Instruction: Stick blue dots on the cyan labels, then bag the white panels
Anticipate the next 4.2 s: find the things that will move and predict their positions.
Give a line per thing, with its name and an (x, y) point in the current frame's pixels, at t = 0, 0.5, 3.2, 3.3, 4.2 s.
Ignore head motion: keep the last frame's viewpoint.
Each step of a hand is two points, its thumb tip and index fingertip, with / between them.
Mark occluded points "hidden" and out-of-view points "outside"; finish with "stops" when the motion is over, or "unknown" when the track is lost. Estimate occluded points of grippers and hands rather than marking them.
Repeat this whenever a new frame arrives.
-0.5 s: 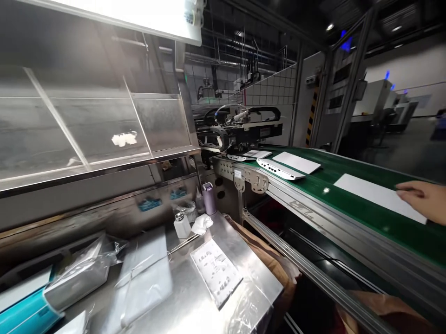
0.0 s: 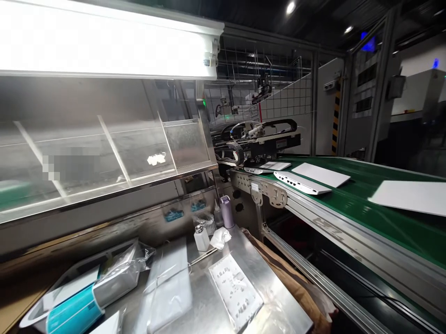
white plastic panel: hidden (280, 304) (267, 285) (264, 282) (262, 291)

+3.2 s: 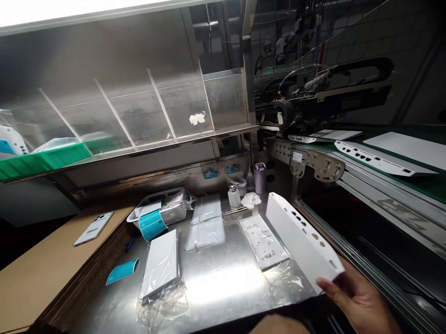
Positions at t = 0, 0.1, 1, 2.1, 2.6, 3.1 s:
white plastic panel: (301, 241) (298, 238) (297, 244) hidden hidden (230, 237)
right hand: (320, 277)/(315, 256) (311, 283)/(306, 261) (292, 289)/(283, 264) unknown

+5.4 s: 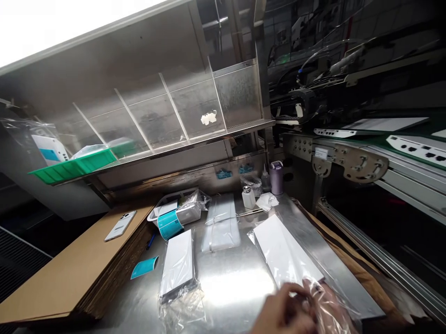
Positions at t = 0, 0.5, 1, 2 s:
clear plastic bag: (291, 265) (290, 257) stops
left hand: (301, 303)/(301, 295) (274, 255)/(272, 260) (273, 256)/(269, 260) (271, 253)/(270, 259)

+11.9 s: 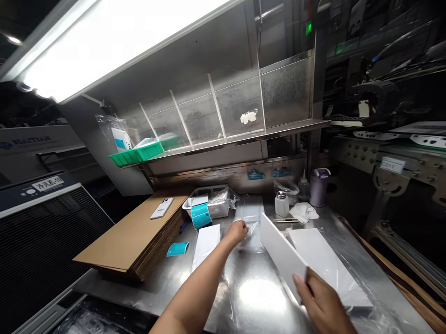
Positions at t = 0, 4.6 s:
left hand: (251, 229)/(247, 227) (299, 232)/(304, 225)
right hand: (289, 273)/(284, 278) outside

